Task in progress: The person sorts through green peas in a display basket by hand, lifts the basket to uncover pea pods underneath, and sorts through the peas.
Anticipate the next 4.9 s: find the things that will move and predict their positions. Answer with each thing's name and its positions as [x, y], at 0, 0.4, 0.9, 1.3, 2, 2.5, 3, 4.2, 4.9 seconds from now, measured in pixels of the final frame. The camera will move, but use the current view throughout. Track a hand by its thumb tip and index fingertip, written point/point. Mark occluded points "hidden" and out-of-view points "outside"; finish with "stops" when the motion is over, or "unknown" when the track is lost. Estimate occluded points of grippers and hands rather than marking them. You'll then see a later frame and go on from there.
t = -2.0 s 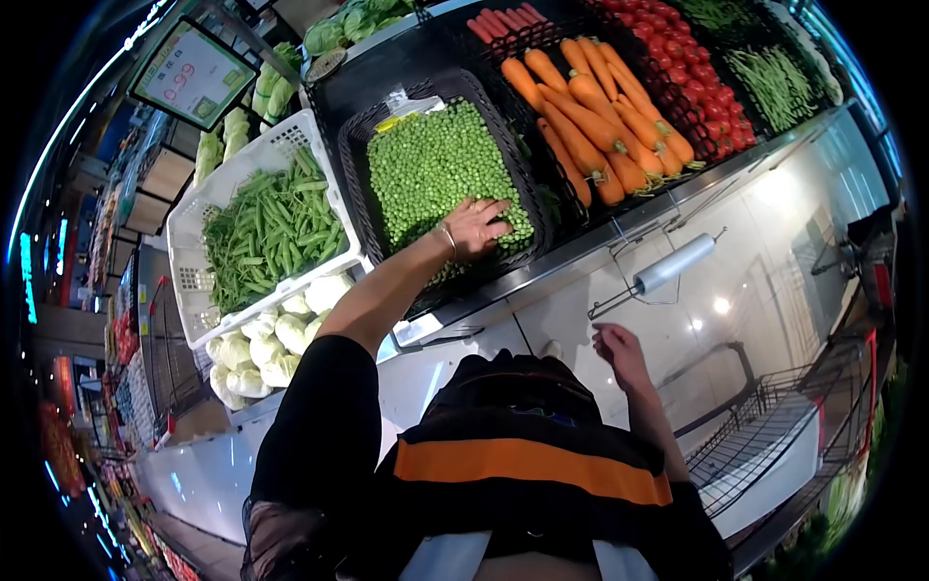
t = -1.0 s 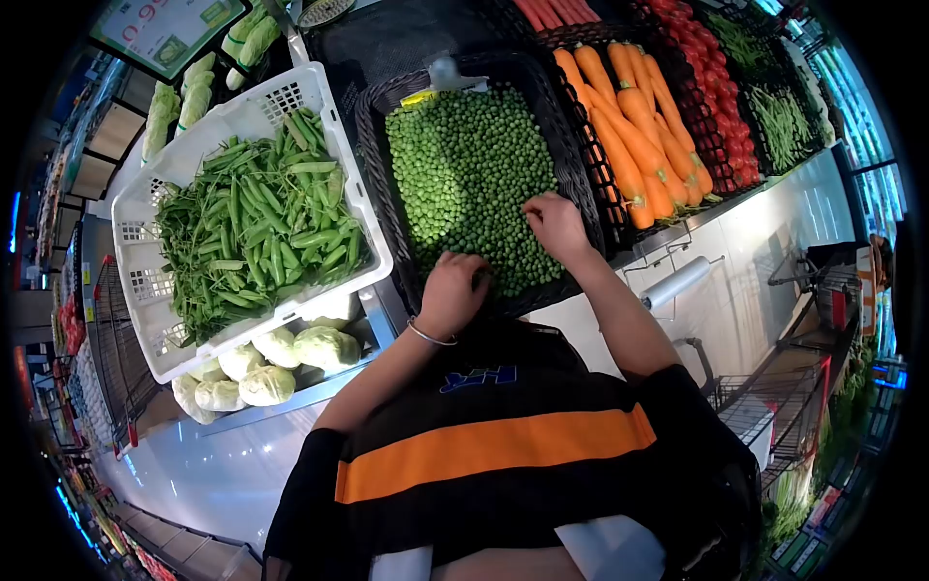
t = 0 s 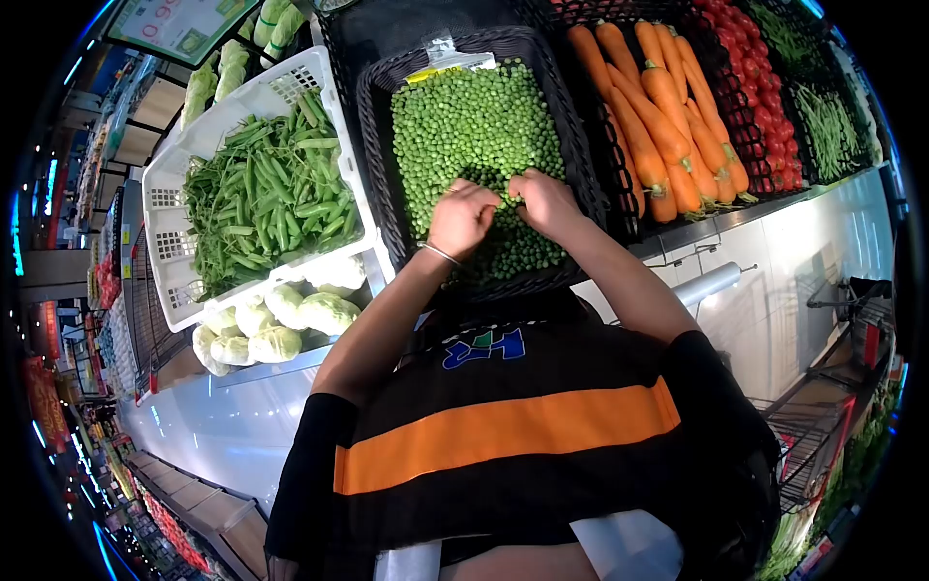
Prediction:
small handful of green peas: hidden hidden hidden hidden hidden [447, 248] [445, 252] [454, 277] [450, 277]
left hand: [490, 208]/[495, 203] [501, 215]/[500, 206] [448, 206]/[457, 202] [484, 188]/[488, 187] [476, 207]/[470, 205] [446, 236]/[453, 235] [450, 242]/[456, 235] [452, 262]/[472, 263] [447, 255]/[468, 261]
right hand: [527, 200]/[520, 194] [519, 205]/[513, 199] [516, 211]/[519, 207] [527, 191]/[526, 185] [484, 131]/[505, 92] [484, 204]/[472, 184] [435, 193]/[429, 174] [469, 125]/[471, 126] [466, 139]/[476, 137]

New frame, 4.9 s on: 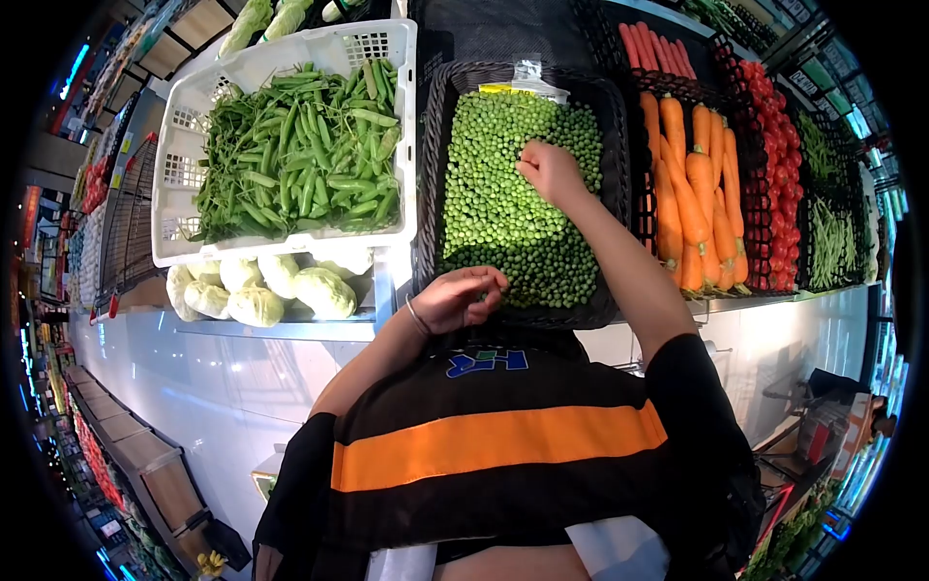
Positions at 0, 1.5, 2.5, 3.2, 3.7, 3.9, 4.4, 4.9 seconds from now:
small handful of green peas: [480, 296] hidden [477, 308] [471, 298] [482, 292] [486, 290] [481, 275] [486, 290]
left hand: [483, 275]/[502, 286] [490, 296]/[488, 318] [488, 290]/[492, 308] [485, 273]/[485, 296] [484, 287]/[490, 295] [495, 277]/[502, 282] [481, 250]/[504, 259] [498, 270]/[502, 287]
right hand: [523, 166]/[533, 167] [502, 228]/[492, 221] [468, 219]/[470, 212] [490, 250]/[483, 241] [501, 273]/[488, 258] [524, 206]/[517, 194] [502, 200]/[504, 197] [491, 223]/[505, 176]

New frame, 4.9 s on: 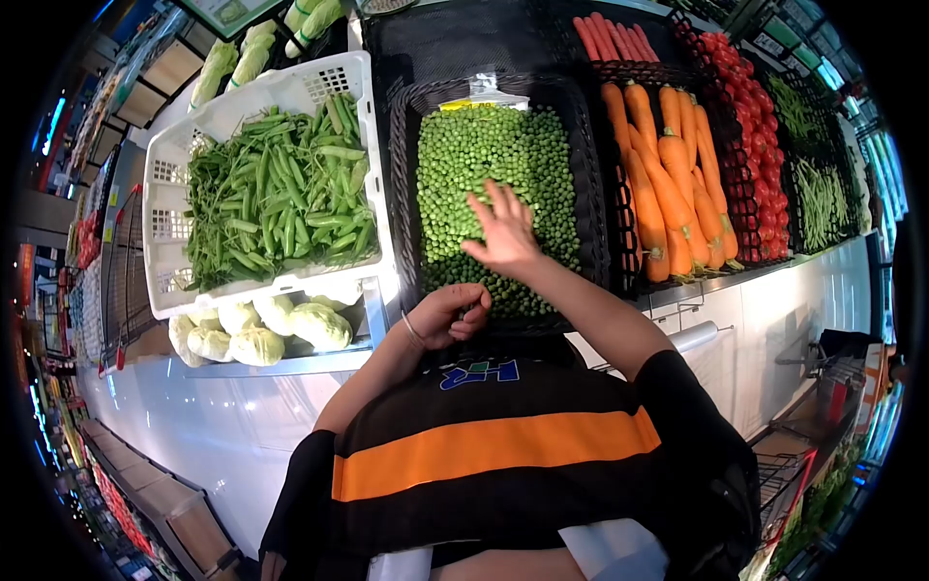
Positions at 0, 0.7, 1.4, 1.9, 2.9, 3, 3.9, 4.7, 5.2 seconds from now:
small handful of green peas: [467, 308] hidden hidden hidden [458, 288] [455, 296] [454, 315] stops
left hand: [476, 286]/[482, 303] [465, 290]/[472, 307] [469, 295]/[473, 313] [473, 286]/[478, 300] [457, 267]/[472, 273] [463, 272]/[474, 282] [468, 295]/[484, 302] [466, 300]/[476, 303] [463, 297]/[471, 303]
right hand: [467, 240]/[474, 192] [470, 166]/[470, 143] [480, 246]/[473, 236] [436, 126]/[428, 115] [464, 276]/[464, 272] [470, 246]/[467, 237] [502, 253]/[498, 210] [489, 170]/[482, 161] [477, 178]/[480, 175]

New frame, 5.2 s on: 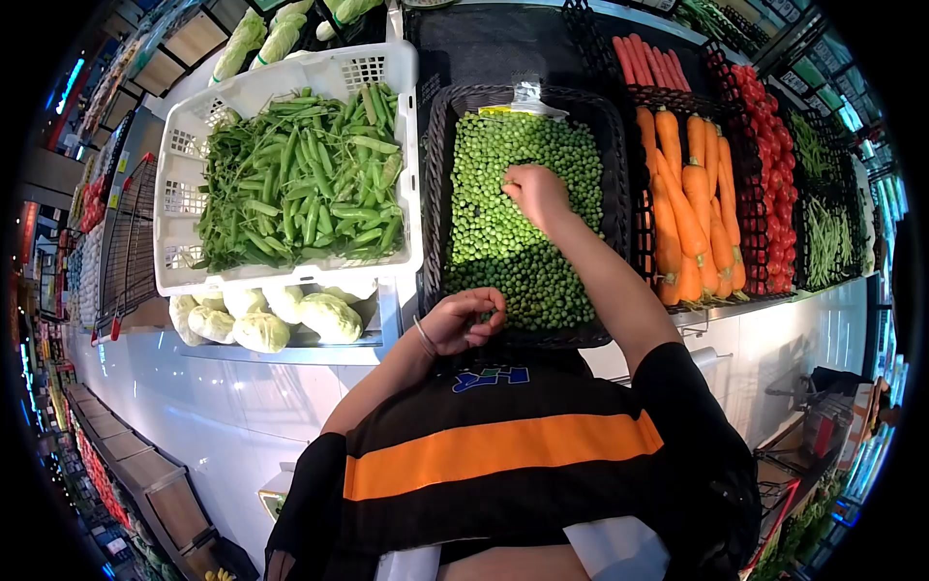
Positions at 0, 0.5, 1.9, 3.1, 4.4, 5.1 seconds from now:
small handful of green peas: [482, 317] [479, 309] hidden hidden hidden [460, 336]
left hand: [491, 306]/[498, 312] [486, 286]/[490, 305] [504, 315]/[506, 336] [499, 304]/[505, 322] [495, 311]/[508, 312] [479, 326]/[488, 335]
right hand: [510, 187]/[513, 185] [490, 283]/[471, 256] [496, 301]/[480, 283] [499, 303]/[486, 287] [540, 293]/[591, 247] [539, 322]/[549, 334]

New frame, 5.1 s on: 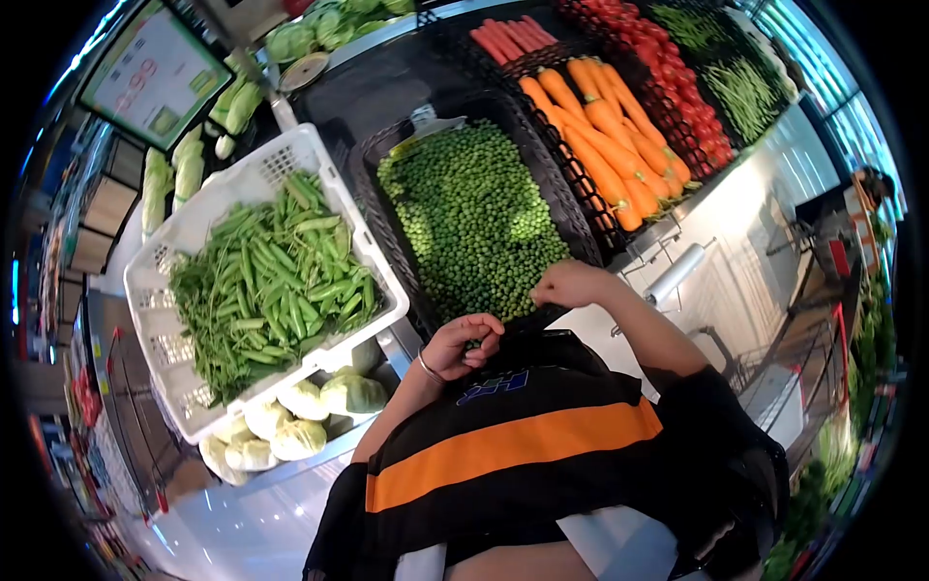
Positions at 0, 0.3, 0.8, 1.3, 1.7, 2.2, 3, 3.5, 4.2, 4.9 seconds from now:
small handful of green peas: [473, 344] [474, 349] [487, 344] [485, 345] hidden hidden [475, 329] [476, 329] [466, 314] [464, 311]
left hand: [485, 327]/[497, 330] [483, 329]/[498, 329] [488, 320]/[503, 322] [485, 319]/[501, 320] [491, 318]/[506, 318] [491, 307]/[505, 307] [476, 308]/[489, 307] [476, 307]/[489, 307] [468, 288]/[478, 284] [460, 290]/[471, 291]
right hand: [533, 299]/[547, 305] [492, 254]/[472, 247] [452, 277]/[432, 240] [514, 242]/[493, 221] [468, 208]/[465, 204] [492, 174]/[487, 166] [462, 205]/[460, 189] [457, 205]/[449, 194] [464, 199]/[456, 196] [451, 231]/[453, 229]

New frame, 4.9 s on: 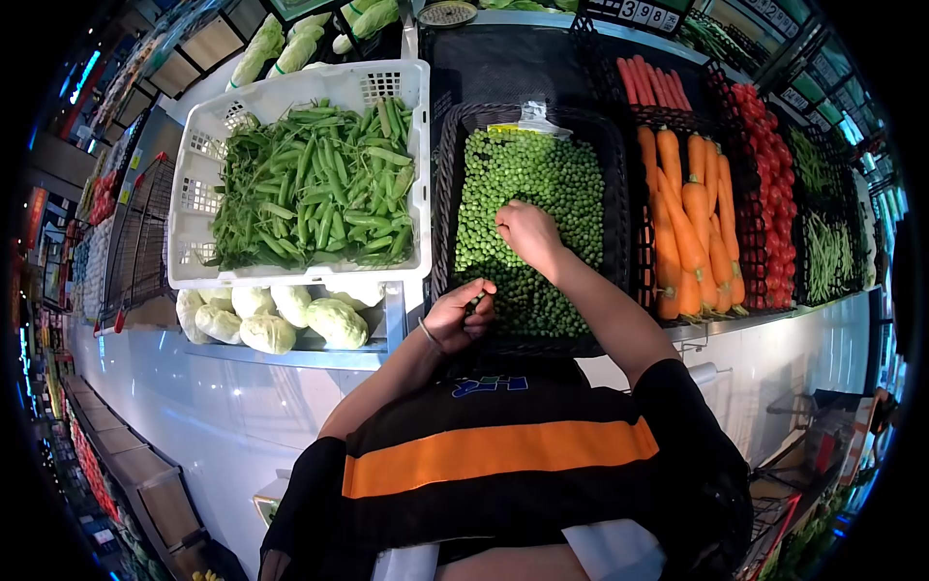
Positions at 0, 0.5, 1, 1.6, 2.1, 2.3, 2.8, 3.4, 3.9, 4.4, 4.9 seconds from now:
small handful of green peas: [473, 305] [476, 305] [478, 302] [477, 309] [474, 309] [478, 308] hidden hidden hidden hidden [446, 333]
right hand: [503, 227]/[507, 227] [482, 231]/[478, 222] [507, 239]/[511, 203] [524, 175]/[524, 175] [518, 154]/[516, 154] [512, 152]/[515, 150] [482, 143]/[479, 138] [492, 156]/[497, 154] [490, 152]/[493, 146] unknown

